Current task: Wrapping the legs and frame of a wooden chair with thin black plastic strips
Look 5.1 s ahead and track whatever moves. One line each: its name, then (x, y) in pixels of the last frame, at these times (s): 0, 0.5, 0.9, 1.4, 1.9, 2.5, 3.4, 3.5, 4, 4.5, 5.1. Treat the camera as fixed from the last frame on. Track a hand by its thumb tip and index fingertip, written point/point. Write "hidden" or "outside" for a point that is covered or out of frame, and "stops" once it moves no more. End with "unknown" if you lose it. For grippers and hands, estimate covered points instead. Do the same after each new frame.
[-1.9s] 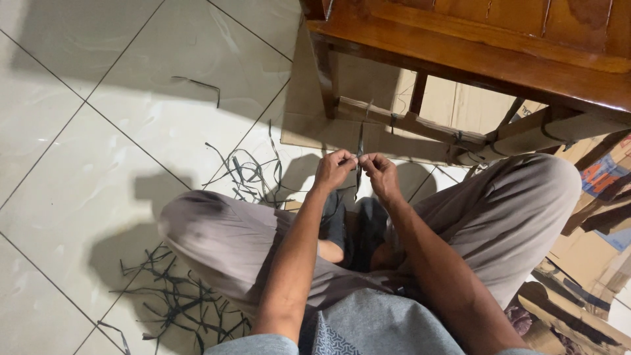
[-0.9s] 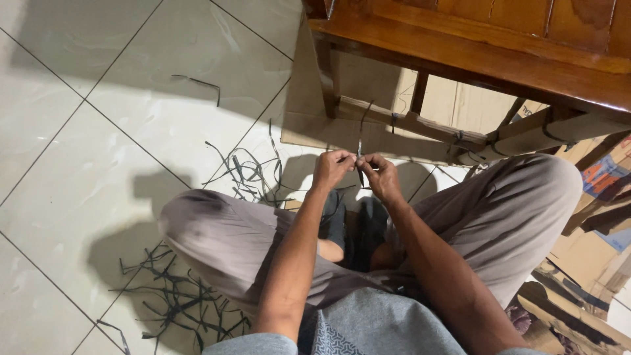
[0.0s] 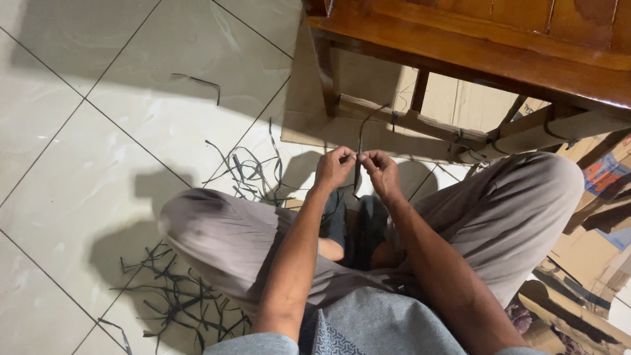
thin black plastic strip: (359, 156) (360, 155) (360, 155) (361, 153) (361, 154) (379, 152) (368, 147) (368, 150) (400, 147) (414, 147) (372, 146)
thin black plastic strip: hidden hidden hidden hidden hidden (323, 154) (343, 149) (351, 156) (375, 173) stops
left hand: (352, 160)/(353, 158) (355, 160)/(355, 159) (354, 160)/(355, 159) (351, 157)/(354, 156) (361, 156)/(356, 157) (318, 140)/(318, 142) (345, 142)/(346, 145) (355, 150)/(355, 152) (367, 173)/(366, 179) (349, 157)/(349, 159) (351, 125)/(365, 103)
right hand: (359, 157)/(361, 159) (369, 152)/(367, 161) (357, 157)/(361, 156) (362, 153)/(366, 155) (360, 157)/(363, 160) (398, 147)/(400, 153) (371, 154)/(370, 153) (371, 148)/(369, 147) (401, 140)/(402, 144) (419, 145)/(420, 152) (375, 132)/(371, 136)

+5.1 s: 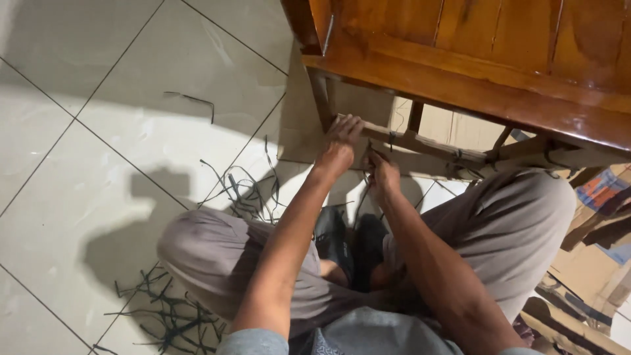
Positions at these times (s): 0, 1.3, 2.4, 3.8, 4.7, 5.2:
thin black plastic strip: (370, 168) (359, 164) (370, 127) (368, 156) (356, 141) (359, 144)
left hand: (349, 146)/(363, 124) (364, 125)/(363, 127) (372, 135)/(367, 136) (370, 132)/(366, 133) (362, 131)/(363, 133) (364, 136)/(365, 139)
right hand: (372, 154)/(369, 157) (364, 153)/(360, 157) (367, 138)/(375, 131) (370, 169)/(365, 157) (362, 152)/(356, 157) (365, 162)/(360, 164)

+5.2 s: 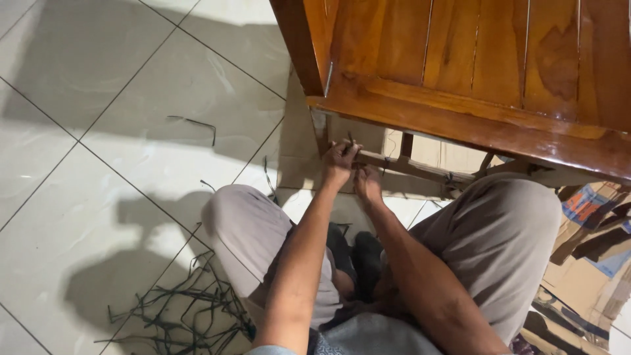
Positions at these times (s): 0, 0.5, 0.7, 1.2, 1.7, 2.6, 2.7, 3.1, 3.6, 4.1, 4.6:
left hand: (358, 145)/(359, 148) (352, 157)/(350, 157) (348, 159)/(348, 158) (347, 164)/(347, 163) (346, 166)/(347, 162) (337, 180)/(340, 176) (337, 180)/(339, 178) (343, 159)/(344, 162) (351, 145)/(348, 150) (348, 155)/(352, 150) (352, 151)/(353, 150)
right hand: (359, 170)/(354, 173) (352, 170)/(348, 172) (348, 174)/(347, 171) (353, 166)/(355, 163) (352, 155)/(356, 156) (358, 141)/(361, 141) (357, 142)/(360, 141) (352, 151)/(354, 150) (352, 157)/(351, 152) (353, 153)/(354, 152) (355, 152)/(360, 149)

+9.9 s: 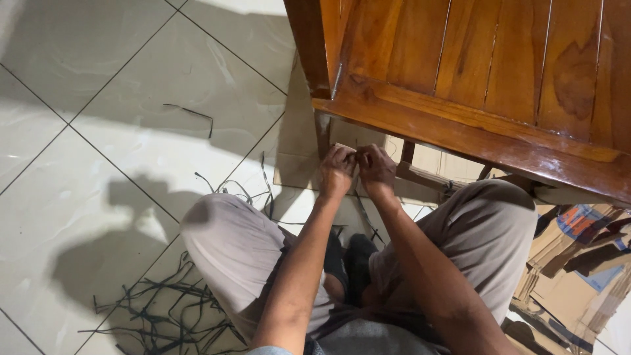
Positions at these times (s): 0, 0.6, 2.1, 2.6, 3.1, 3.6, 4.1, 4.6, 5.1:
thin black plastic strip: (356, 155) (356, 155) (355, 155) (355, 156) (356, 161) (378, 166) stops
left hand: (355, 156)/(356, 155) (354, 154)/(356, 154) (352, 155)/(352, 154) (351, 155)/(351, 154) (352, 155)/(351, 154) (346, 169)/(344, 163) (341, 189)/(340, 187) (362, 194)/(360, 194) (364, 174)/(355, 169)
right hand: (358, 155)/(359, 154) (358, 157)/(360, 157) (357, 158)/(358, 155) (358, 165)/(360, 162) (358, 170)/(358, 167) (351, 209)/(350, 205) (350, 235)/(350, 230) (365, 236)/(365, 231) (467, 196)/(469, 192)

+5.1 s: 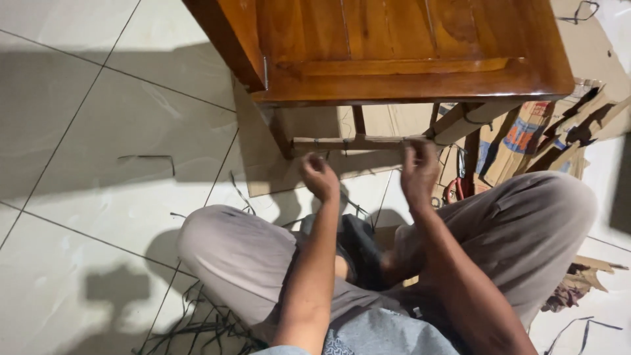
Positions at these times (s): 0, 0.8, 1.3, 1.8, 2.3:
varnished wooden chair: (385, 54) (360, 41) (343, 16) (359, 6) (341, 5)
left hand: (319, 160)/(311, 158) (264, 113)/(261, 105) (275, 116)/(273, 102) (302, 103)/(277, 93) (307, 113)/(284, 108)
right hand: (406, 149)/(407, 145) (461, 133)/(497, 113) (460, 81)/(491, 59) (463, 58)/(489, 39) (440, 42)/(467, 23)

